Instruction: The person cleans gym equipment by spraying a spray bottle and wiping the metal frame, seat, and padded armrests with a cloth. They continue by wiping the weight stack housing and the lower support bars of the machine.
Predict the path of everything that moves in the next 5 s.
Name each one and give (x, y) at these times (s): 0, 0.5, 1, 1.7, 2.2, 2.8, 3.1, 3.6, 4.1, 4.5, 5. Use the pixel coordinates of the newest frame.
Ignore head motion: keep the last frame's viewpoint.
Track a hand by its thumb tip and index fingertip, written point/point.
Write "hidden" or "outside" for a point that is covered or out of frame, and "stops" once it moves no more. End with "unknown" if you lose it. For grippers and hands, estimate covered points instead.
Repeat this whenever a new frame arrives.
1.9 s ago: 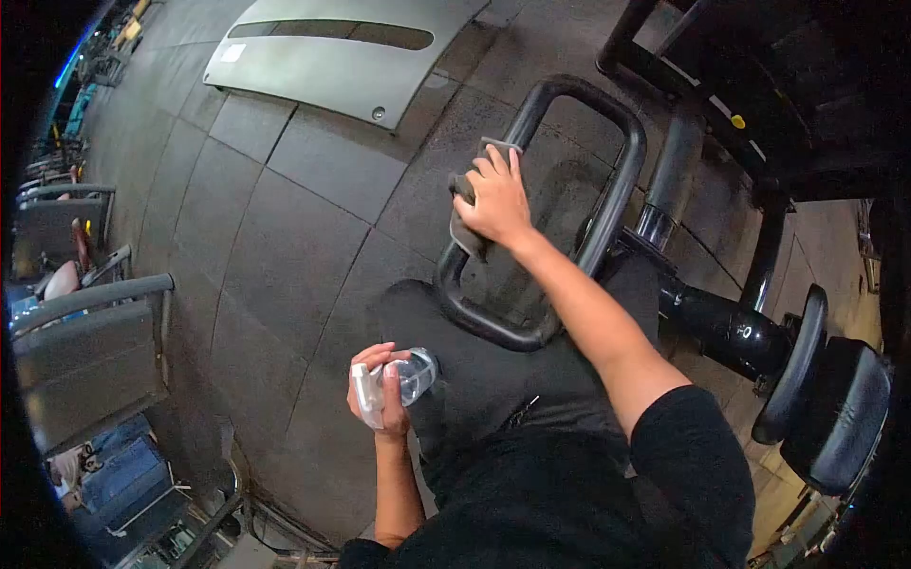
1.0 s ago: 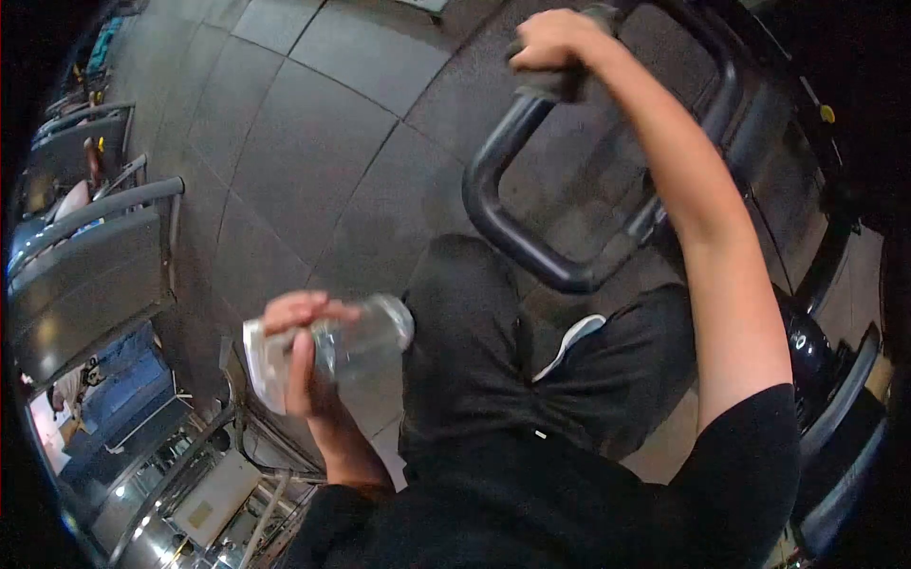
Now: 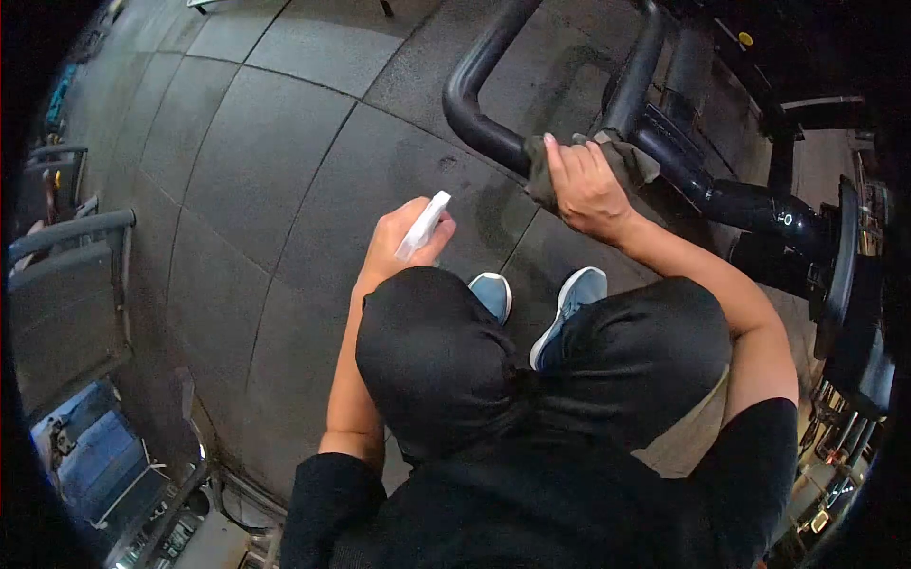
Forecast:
clear spray bottle with white trigger: (423, 230) (405, 219) (412, 226) (403, 241) (398, 234) (400, 234) (356, 234) (425, 145) (468, 136) (469, 133) (688, 132)
gray cleaning cloth: (584, 168) (566, 163) (546, 156) (572, 164) (569, 165) (514, 52) (482, 60) (748, 220) (655, 139) (702, 194) (680, 248)
left hand: (454, 229)/(447, 225) (430, 200)/(428, 197) (435, 214)/(433, 215) (425, 228)/(425, 228) (423, 219)/(420, 222) (416, 210)/(415, 212) (387, 214)/(389, 214) (426, 109)/(430, 103) (459, 96)/(466, 95) (463, 90)/(461, 87) (702, 115)/(680, 98)
right hand: (560, 180)/(550, 139) (523, 159)/(516, 120) (473, 129)/(482, 122) (493, 144)/(502, 131) (542, 188)/(529, 155) (474, 22)/(485, 12) (454, 76)/(457, 64) (791, 246)/(783, 219) (625, 114)/(651, 97) (688, 172)/(704, 167) (716, 267)/(708, 249)

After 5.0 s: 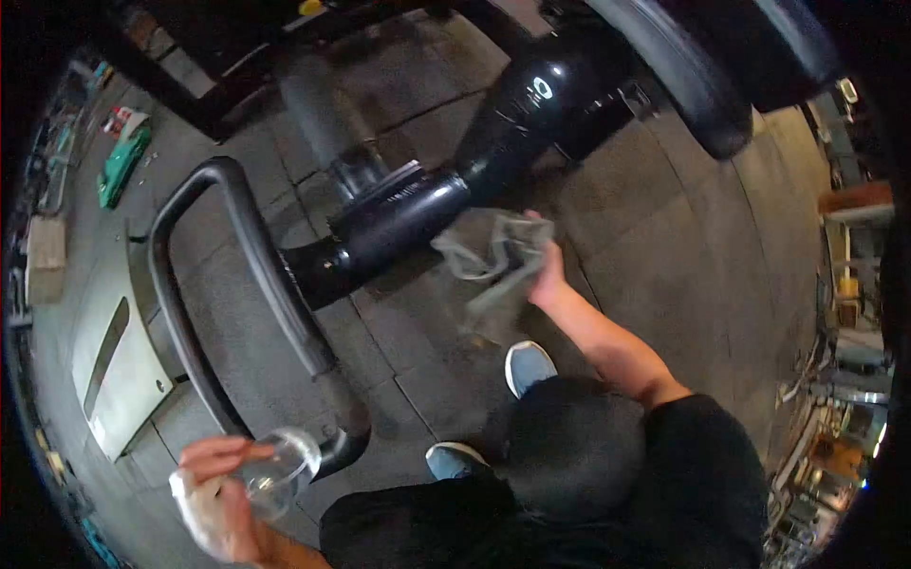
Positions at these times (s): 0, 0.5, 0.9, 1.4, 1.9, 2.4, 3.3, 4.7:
clear spray bottle with white trigger: (256, 484) (304, 476) (321, 294) (319, 213) (278, 164) (262, 192) (254, 189) (249, 189)
gray cleaning cloth: (492, 263) (508, 309) (514, 202) (496, 86) (497, 60) (326, 134) (321, 129) (308, 78)
left hand: (233, 488)/(225, 460) (291, 458)/(292, 439) (325, 240)/(316, 226) (308, 157)/(298, 164) (275, 117)/(272, 119) (272, 167)/(271, 160) (257, 171)/(260, 163) (261, 169)/(260, 161)
right hand: (539, 224)/(516, 214) (536, 277)/(510, 279) (555, 172)/(521, 167) (558, 58)/(516, 59) (529, 48)/(510, 44) (311, 165)/(322, 119) (309, 161)/(314, 115) (275, 120)/(278, 109)

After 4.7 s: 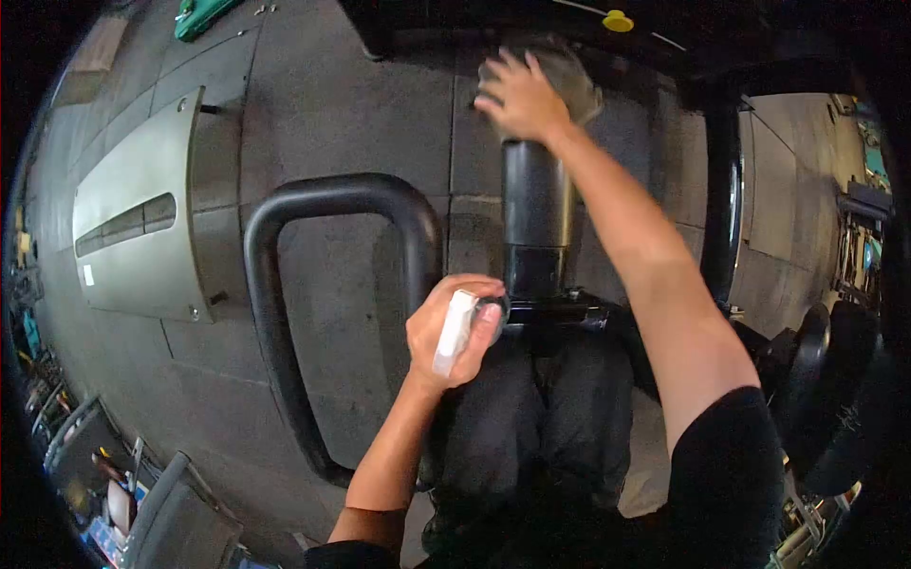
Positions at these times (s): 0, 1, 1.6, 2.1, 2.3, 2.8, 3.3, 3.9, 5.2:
gray cleaning cloth: (548, 85) (532, 91) (537, 193) (546, 73) (554, 129) (558, 94) (560, 171) (527, 249) (549, 263)
left hand: (491, 304)/(493, 290) (490, 303)/(490, 289) (488, 303)/(492, 291) (492, 313)/(495, 297) (491, 307)/(496, 295) (490, 311)/(494, 296) (493, 303)/(498, 291) (485, 282)/(486, 273) (495, 288)/(495, 276)
right hand: (479, 104)/(485, 83) (495, 93)/(497, 77) (505, 226)/(522, 179) (553, 29)/(568, 53) (554, 102)/(581, 121) (568, 64)/(581, 90) (567, 124)/(576, 145) (484, 279)/(478, 246) (506, 259)/(580, 222)

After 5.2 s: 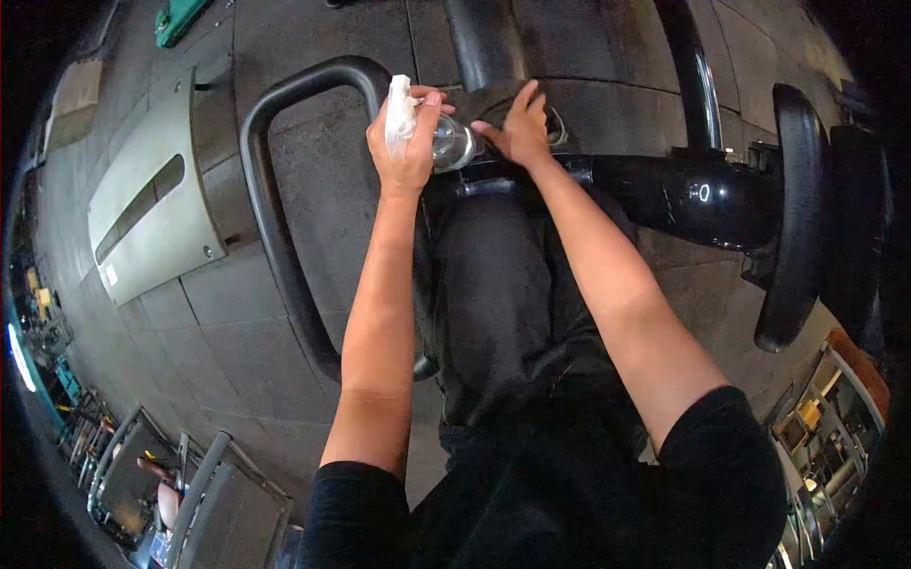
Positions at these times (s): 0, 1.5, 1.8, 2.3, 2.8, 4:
gray cleaning cloth: (518, 122) (504, 120) (506, 119) (506, 117) (557, 112) (682, 298)
right hand: (476, 125)/(536, 82) (494, 149)/(523, 108) (476, 146)/(545, 102) (485, 159)/(524, 115) (541, 122)/(555, 114) (742, 277)/(723, 261)

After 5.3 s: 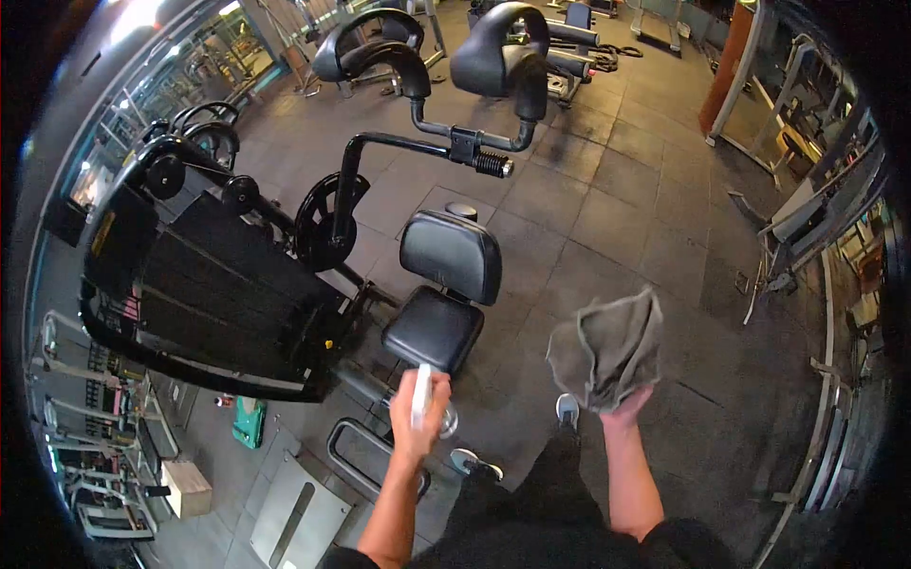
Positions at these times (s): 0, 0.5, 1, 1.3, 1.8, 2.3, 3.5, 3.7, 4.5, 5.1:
clear spray bottle with white trigger: (433, 408) (531, 254) (515, 200) (506, 176) (538, 109) (536, 277) (491, 336) (491, 343) (485, 383) (500, 359)
gray cleaning cloth: (606, 349) (720, 205) (682, 144) (686, 128) (643, 87) (502, 32) (497, 12) (507, 25) (510, 9) (532, 29)
left hand: (442, 384)/(439, 381) (527, 184)/(518, 190) (519, 130)/(506, 136) (510, 113)/(498, 122) (541, 60)/(528, 70) (516, 239)/(502, 240) (467, 299)/(460, 299) (470, 307)/(461, 308) (456, 351)/(452, 350) (474, 327)/(467, 326)
right hand: (649, 364)/(625, 338) (742, 217)/(720, 199) (716, 152)/(691, 136) (710, 146)/(690, 124) (664, 103)/(651, 84) (462, 102)/(463, 90) (498, 6)/(497, 7) (462, 69)/(458, 52) (508, 1)/outside (534, 34)/(528, 30)

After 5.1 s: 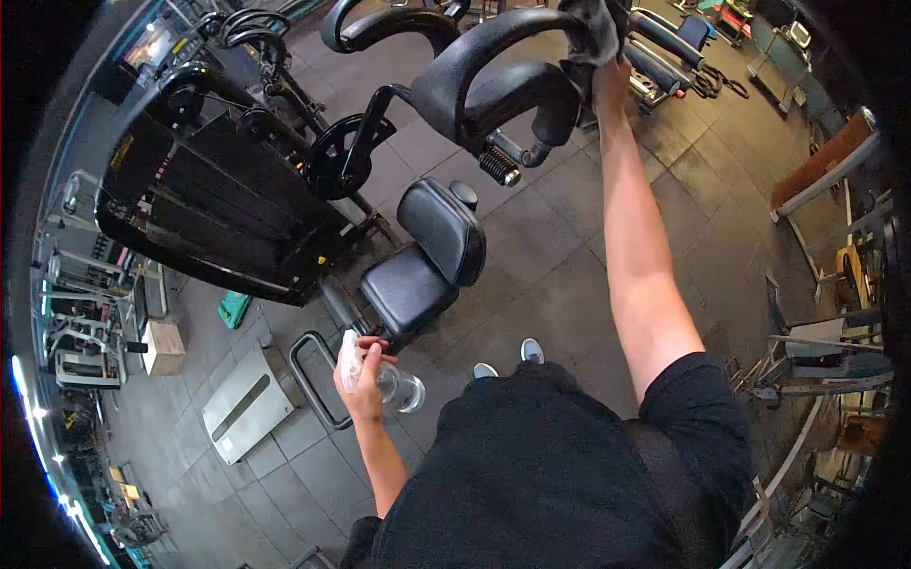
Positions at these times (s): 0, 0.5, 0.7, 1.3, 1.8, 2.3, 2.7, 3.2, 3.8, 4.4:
clear spray bottle with white trigger: (387, 381) (392, 363) (403, 344) (414, 328) (398, 369) (403, 392) (456, 339) (513, 315) (462, 346) (435, 396)
gray cleaning cloth: (592, 36) (536, 96) (540, 74) (524, 88) (517, 93) (556, 133) (563, 138) (603, 62) (509, 49) (418, 96)
left hand: (375, 347)/(375, 340) (386, 326)/(385, 322) (400, 311)/(398, 305) (419, 298)/(416, 290) (399, 337)/(398, 331) (395, 359)/(395, 354) (451, 304)/(446, 301) (510, 287)/(504, 282) (461, 316)/(454, 312) (426, 369)/(423, 363)
right hand: (591, 43)/(588, 35) (469, 131)/(467, 110) (546, 71)/(546, 60) (547, 72)/(545, 59) (531, 83)/(535, 65) (544, 133)/(571, 110) (553, 115)/(565, 94) (575, 39)/(584, 22) (488, 47)/(471, 22) (483, 170)/(460, 152)

